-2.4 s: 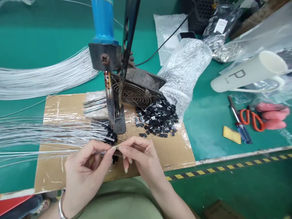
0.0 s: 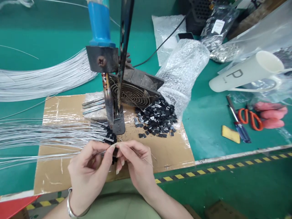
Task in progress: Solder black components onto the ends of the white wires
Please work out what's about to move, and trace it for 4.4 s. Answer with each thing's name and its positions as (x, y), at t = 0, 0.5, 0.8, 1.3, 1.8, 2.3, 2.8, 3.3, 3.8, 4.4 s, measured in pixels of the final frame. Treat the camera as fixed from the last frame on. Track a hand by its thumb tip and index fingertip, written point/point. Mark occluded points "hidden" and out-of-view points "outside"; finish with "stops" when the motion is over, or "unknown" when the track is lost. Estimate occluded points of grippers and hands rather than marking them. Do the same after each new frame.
small bunch of white wires: (57, 156) (57, 156) (54, 157) (54, 157) (56, 155) (56, 152) (58, 151) (57, 148) (58, 141) (55, 136)
small black component: (141, 136) (141, 135) (142, 138) (133, 140) (119, 144) (116, 149) (115, 145) (115, 137) (113, 133) (111, 128)
thin solder wire: (138, 150) (157, 158) (157, 162) (160, 162) (148, 153) (146, 154) (148, 157) (142, 159) (139, 154) (138, 148)
left hand: (111, 148)/(110, 152) (107, 146)/(107, 145) (106, 147)/(106, 147) (105, 147)/(105, 147) (110, 148)/(109, 150) (110, 151)/(110, 155) (113, 145)/(111, 150) (111, 141)/(110, 144) (109, 137)/(108, 138) (108, 131)/(106, 134)
right hand: (120, 145)/(116, 149) (141, 137)/(141, 134) (144, 137)/(141, 137) (147, 138)/(142, 137) (121, 143)/(118, 143) (118, 148)/(114, 148) (135, 140)/(121, 135) (129, 148)/(131, 155) (124, 144)/(128, 151) (122, 138)/(128, 144)

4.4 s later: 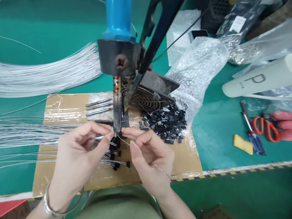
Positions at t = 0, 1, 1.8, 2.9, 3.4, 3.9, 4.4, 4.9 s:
small bunch of white wires: (55, 141) (52, 141) (50, 142) stops
thin solder wire: (146, 158) (146, 159) (145, 158) (144, 161) (143, 162) (143, 163) (142, 166) (140, 168)
right hand: (128, 145)/(135, 153) (128, 146)/(133, 153) (127, 146)/(133, 154) (127, 145)/(130, 153) (126, 146)/(130, 155) (126, 145)/(128, 154) (125, 147)/(126, 155) (124, 147)/(125, 155)

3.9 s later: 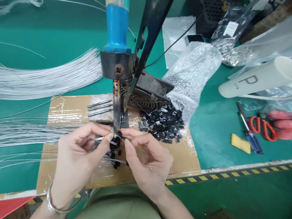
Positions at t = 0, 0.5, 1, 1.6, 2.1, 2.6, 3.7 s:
thin solder wire: (141, 159) (141, 162) (139, 164) (137, 165) (137, 165) (137, 164) (149, 161)
right hand: (126, 143)/(128, 151) (125, 145)/(126, 152) (124, 145)/(125, 152) (125, 146)/(123, 151) (124, 145)/(122, 149) (124, 144)/(123, 149) (134, 144)/(134, 151)

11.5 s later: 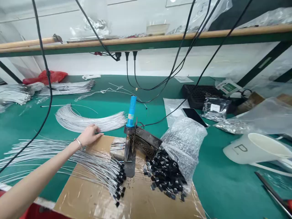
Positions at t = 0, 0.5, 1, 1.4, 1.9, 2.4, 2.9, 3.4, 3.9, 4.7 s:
thin solder wire: hidden hidden hidden hidden hidden outside (137, 209) (140, 205) (137, 201) (140, 181)
small bunch of white wires: hidden hidden (77, 129) (74, 134) (82, 129) (76, 140) (83, 153) (84, 152) (91, 162) (95, 164)
left hand: (102, 132)/(102, 127) (106, 128)/(106, 123) (102, 125)/(100, 128) (97, 146)/(94, 148) (107, 126)/(104, 126) (92, 156)/(89, 158) (103, 181)/(98, 187) unknown

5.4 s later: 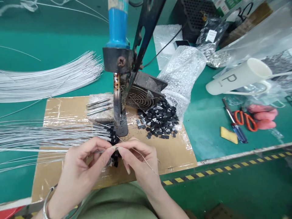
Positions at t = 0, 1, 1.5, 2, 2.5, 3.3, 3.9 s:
small bunch of white wires: (57, 151) (59, 152) (59, 152) (60, 152) (61, 152) (61, 154) (61, 158)
right hand: (119, 149)/(115, 149) (121, 147)/(118, 150) (122, 145)/(117, 146) (120, 147)/(116, 148) (121, 147)/(120, 152) (122, 147)/(118, 150) (121, 148)/(117, 149)

